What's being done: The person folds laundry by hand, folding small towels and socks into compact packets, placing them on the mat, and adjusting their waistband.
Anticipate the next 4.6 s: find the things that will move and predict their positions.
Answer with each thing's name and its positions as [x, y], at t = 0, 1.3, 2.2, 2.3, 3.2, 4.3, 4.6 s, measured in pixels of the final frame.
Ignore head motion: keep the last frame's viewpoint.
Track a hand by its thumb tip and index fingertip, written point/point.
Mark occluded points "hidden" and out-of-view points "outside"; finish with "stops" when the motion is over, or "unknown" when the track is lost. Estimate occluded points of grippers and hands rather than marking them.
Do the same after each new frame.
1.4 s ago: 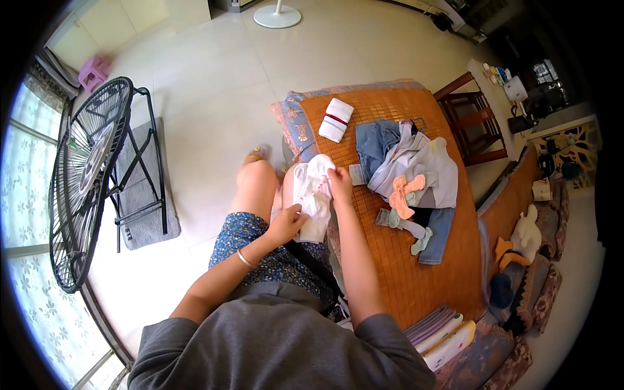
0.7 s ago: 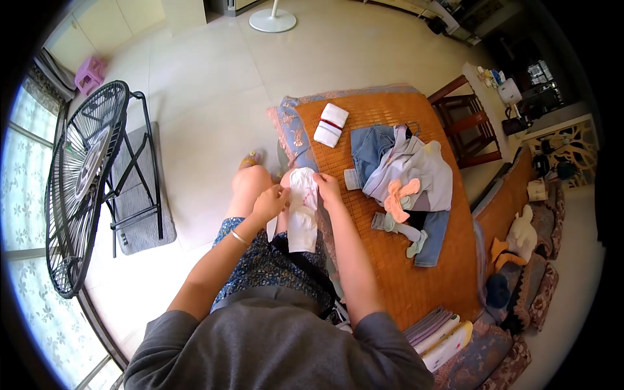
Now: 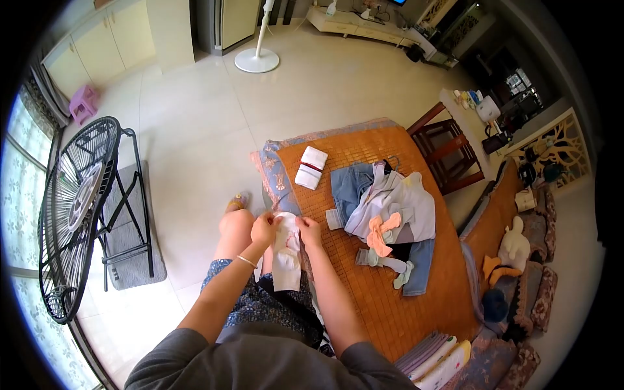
left hand: [281, 218]/[273, 223] [277, 215]/[273, 221] [268, 214]/[267, 214] [283, 221]/[280, 218] [283, 233]/[275, 213] [277, 215]/[273, 216] [279, 215]/[276, 218]
right hand: [296, 217]/[294, 222] [293, 214]/[298, 223] [308, 212]/[305, 216] [299, 215]/[296, 214] [291, 225]/[295, 214] [283, 209]/[282, 209] [283, 210]/[282, 212]

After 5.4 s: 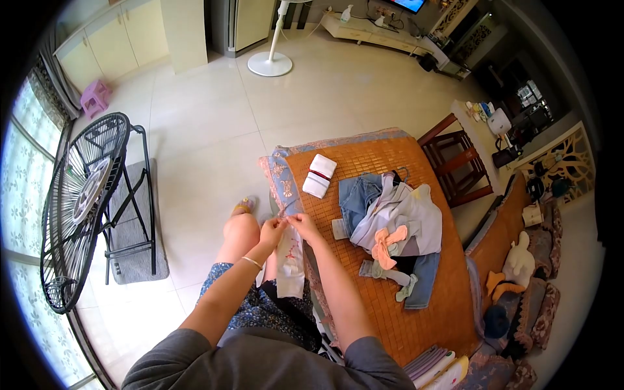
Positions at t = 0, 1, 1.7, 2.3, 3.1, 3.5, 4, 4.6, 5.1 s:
left hand: [284, 221]/[285, 225] [281, 222]/[278, 225] [275, 223]/[272, 219] [290, 241]/[291, 226] [287, 244]/[282, 224] [290, 246]/[286, 227] [278, 237]/[275, 222] [282, 266]/[287, 259] [285, 269]/[282, 265]
right hand: [286, 218]/[285, 220] [301, 222]/[302, 231] [300, 225]/[306, 230] [298, 236]/[296, 225] [294, 237]/[296, 223] [297, 239]/[297, 227] [313, 255]/[308, 257] [297, 269]/[295, 262] [297, 266]/[298, 265]

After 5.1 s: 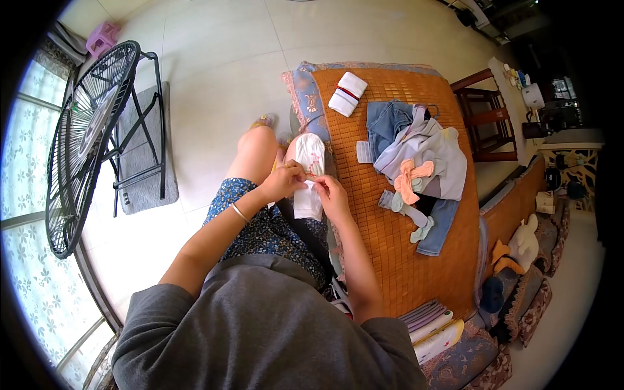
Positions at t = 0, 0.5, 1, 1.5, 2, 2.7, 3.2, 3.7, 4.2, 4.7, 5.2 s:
left hand: [304, 187]/[301, 181] [305, 186]/[306, 181] [307, 182]/[305, 178] [308, 182]/[303, 182] [308, 181]/[298, 182] [301, 180]/[293, 182] [298, 178]/[292, 181] [298, 181]/[292, 179] [308, 200]/[309, 192] [299, 209]/[308, 188] [291, 194]/[290, 169]
right hand: [318, 184]/[319, 183] [316, 184]/[317, 182] [315, 184]/[318, 182] [316, 182]/[318, 182] [314, 185]/[320, 187] [317, 180]/[322, 185] [319, 182]/[325, 187] [320, 181]/[324, 185] [313, 195]/[312, 184] [307, 201]/[318, 179] [336, 199]/[337, 185]

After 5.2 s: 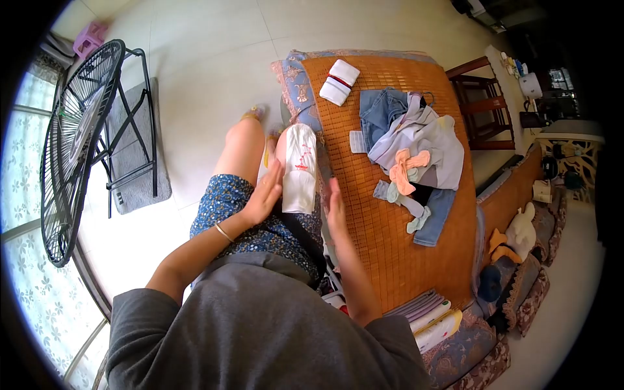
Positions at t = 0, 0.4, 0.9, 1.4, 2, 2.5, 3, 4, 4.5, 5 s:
small white garment with pink print: [300, 169] [300, 167] [298, 168] [301, 168] [312, 158] [301, 169] [299, 171] [303, 170] [299, 169] [297, 172]
left hand: [281, 189]/[280, 164] [293, 200]/[300, 182] [285, 180]/[288, 164] [306, 129]/[301, 115] [275, 175]/[280, 168] [297, 211]/[295, 208] [289, 207]/[283, 204] [292, 151]/[285, 149] [290, 157]/[285, 153] [290, 159]/[286, 154]
right hand: [329, 193]/[330, 177] [306, 192]/[305, 176] [314, 190]/[312, 174] [303, 199]/[311, 197] [356, 143]/[362, 134] [298, 126]/[300, 125] [302, 132]/[303, 131] [318, 155]/[323, 157] [309, 155]/[316, 148] [298, 161]/[297, 154]

